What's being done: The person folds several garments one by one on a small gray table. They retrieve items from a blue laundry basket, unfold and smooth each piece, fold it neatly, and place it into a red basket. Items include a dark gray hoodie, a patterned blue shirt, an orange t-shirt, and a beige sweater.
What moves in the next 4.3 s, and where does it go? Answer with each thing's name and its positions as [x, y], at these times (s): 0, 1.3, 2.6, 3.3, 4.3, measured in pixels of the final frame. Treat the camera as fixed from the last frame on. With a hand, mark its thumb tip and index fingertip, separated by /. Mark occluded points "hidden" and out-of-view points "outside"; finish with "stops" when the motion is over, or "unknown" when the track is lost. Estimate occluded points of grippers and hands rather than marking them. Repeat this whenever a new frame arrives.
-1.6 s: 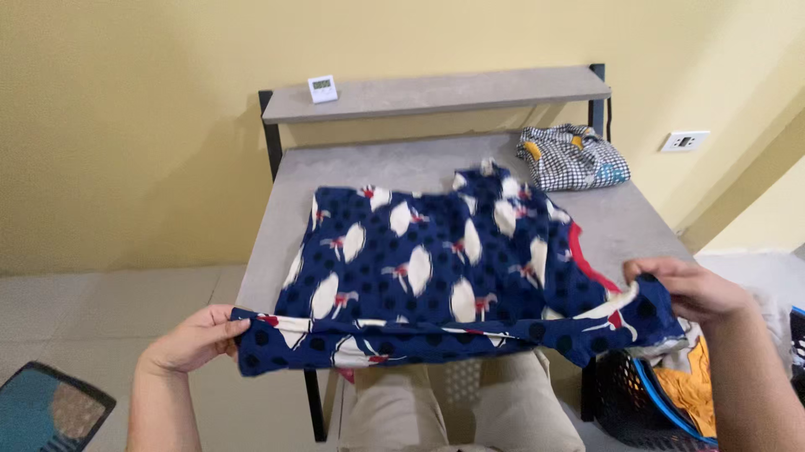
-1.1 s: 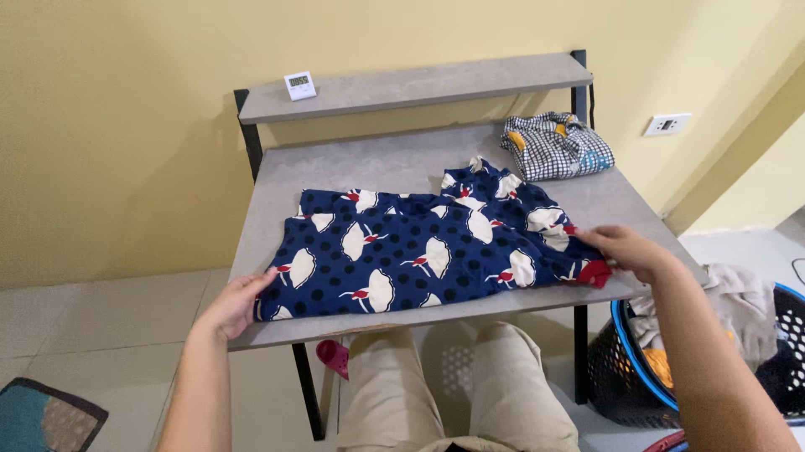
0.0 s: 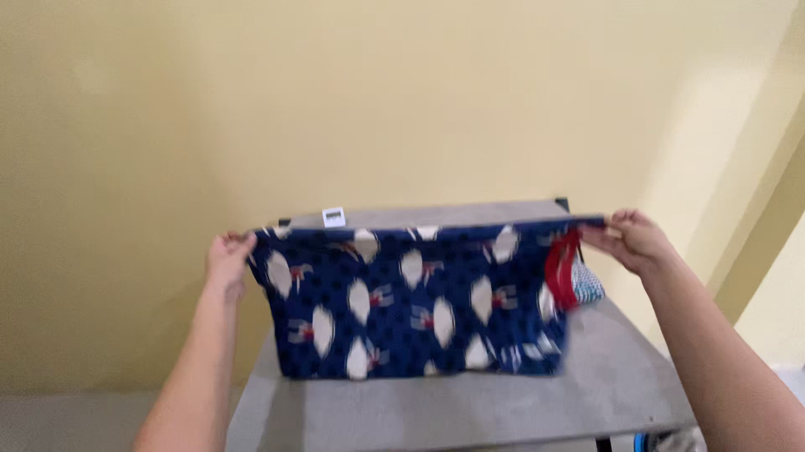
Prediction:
navy ballerina-print shirt: [415, 301] [434, 368] [436, 382] [405, 386] [462, 388]
left hand: [253, 237]/[239, 233] [273, 376]/[269, 368] [271, 369]/[279, 362] [263, 368]/[270, 368] [410, 364]/[393, 348]
right hand: [607, 218]/[614, 214] [604, 357]/[607, 349] [576, 344]/[573, 341] [512, 379]/[518, 344] [518, 375]/[516, 347]

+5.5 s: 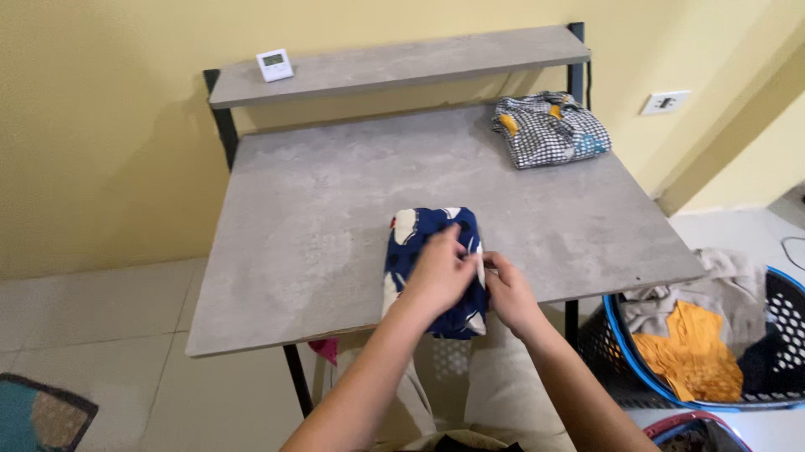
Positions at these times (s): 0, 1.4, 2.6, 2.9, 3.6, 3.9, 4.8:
navy ballerina-print shirt: [431, 270] outside outside outside outside outside hidden
orange t-shirt: [689, 354] [689, 354] [689, 354] [689, 354] [694, 345] [675, 340] outside
left hand: [477, 256]/[459, 228] outside outside [718, 372]/[735, 356] [662, 213]/[654, 211] [665, 210]/[654, 210] [711, 291]/[726, 280]
right hand: [483, 268]/[473, 260] outside outside [785, 404]/outside [642, 330]/[648, 335] [624, 362]/[625, 373] outside

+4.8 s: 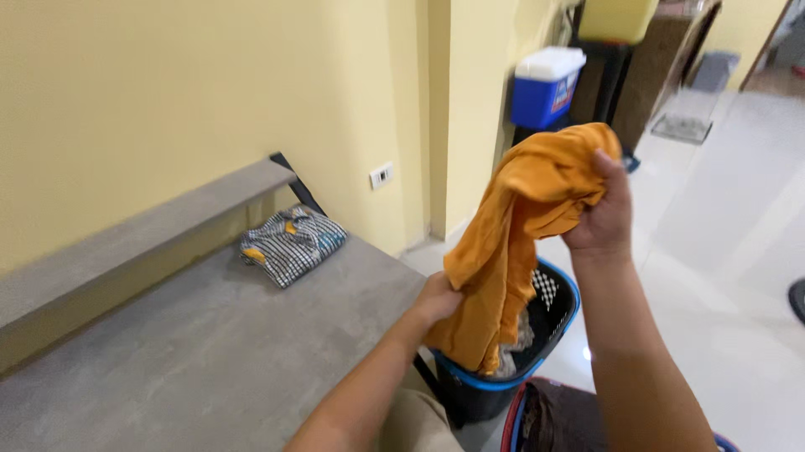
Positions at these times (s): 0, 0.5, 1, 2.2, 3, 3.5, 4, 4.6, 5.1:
orange t-shirt: [509, 239] [396, 323] [244, 392] [212, 447] [185, 431] [180, 416] [93, 297] [14, 271] [103, 377]
left hand: [468, 293]/[472, 278] [265, 344]/[260, 313] outside outside outside outside outside unknown
right hand: [599, 156]/[575, 141] [626, 101]/[599, 84] [453, 159]/[433, 160] [367, 299]/[376, 298] [364, 383]/[358, 374] [406, 280]/[398, 285] [336, 90]/[326, 90] outside [248, 48]/[269, 10]

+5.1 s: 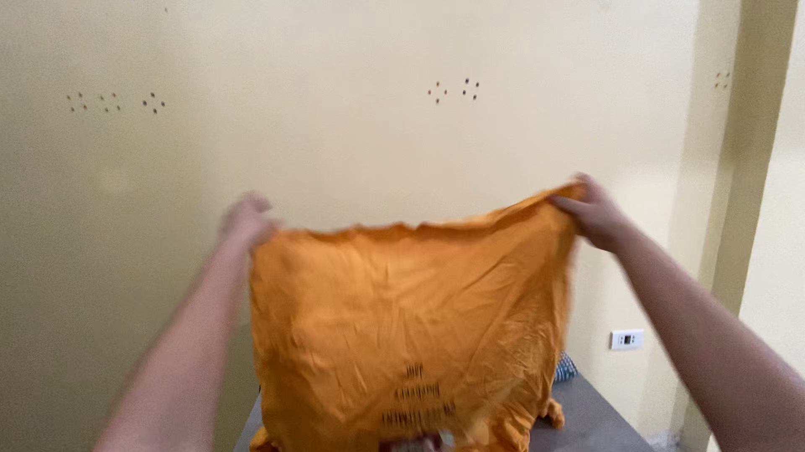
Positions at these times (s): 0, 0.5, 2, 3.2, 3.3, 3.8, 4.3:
orange t-shirt: [413, 333] [419, 359] [401, 279] [435, 416] [433, 421] [422, 375] [405, 327]
left hand: [283, 222]/[266, 201] [440, 194]/[438, 195] [203, 218]/[210, 215] [265, 445]/outside [266, 449]/outside [220, 356]/[227, 354] [200, 244]/[182, 240]
right hand: [551, 195]/[569, 176] [429, 250]/[427, 220] [601, 242]/[596, 238] [604, 404]/[612, 410] [605, 407]/[616, 418] [616, 326]/[621, 329] [640, 220]/[654, 217]

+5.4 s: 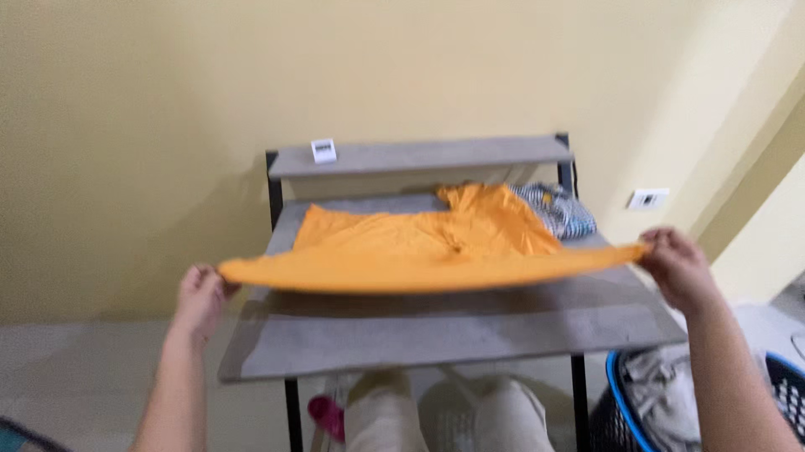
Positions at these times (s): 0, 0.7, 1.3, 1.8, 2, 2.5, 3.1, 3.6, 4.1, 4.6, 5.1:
orange t-shirt: [428, 245] [436, 283] [412, 284] [419, 285] [421, 278] [430, 287] [440, 294] [423, 280] [430, 305] [421, 312] [468, 302]
left hand: [219, 274]/[217, 274] [263, 332]/[246, 320] [455, 241]/[433, 238] [455, 217]/[448, 217] [472, 236]/[470, 228] [384, 220]/[388, 212] [321, 220]/[319, 221] [258, 228]/[263, 224] [265, 308]/[249, 313] [256, 291]/[254, 293] [456, 241]/[434, 217]
right hand: [647, 250]/[645, 235] [633, 338]/[644, 327] [512, 225]/[521, 208] [520, 198]/[529, 198] [562, 218]/[561, 204] [532, 213]/[533, 210] [526, 195]/[535, 195] [585, 202]/[584, 198] [582, 290]/[583, 282] [528, 304]/[542, 278] [535, 275]/[527, 274]

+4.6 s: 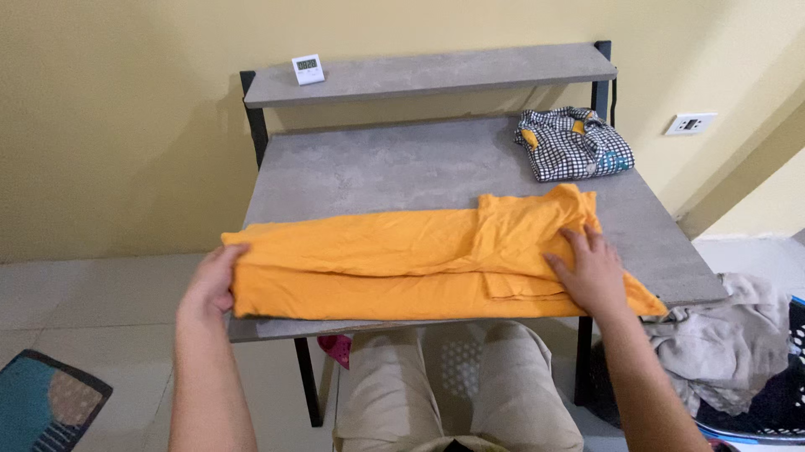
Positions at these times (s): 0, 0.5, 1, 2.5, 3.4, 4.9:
orange t-shirt: [428, 264] [481, 257] [497, 264] [461, 275] [456, 197] [515, 206]
black-and-white checkered garment: [574, 144] [574, 144] [574, 144] [574, 144] [571, 149] [582, 271]
left hand: [246, 243]/[245, 244] [471, 187]/[445, 158] [428, 250]/[388, 231] [447, 250]/[439, 243] [508, 214]/[487, 191] [555, 288]/[544, 232]
right hand: [548, 257]/[566, 229] [561, 229]/[550, 226] [568, 245]/[574, 226] [596, 175]/[593, 183] [589, 147]/[595, 150] [634, 302]/[616, 276]

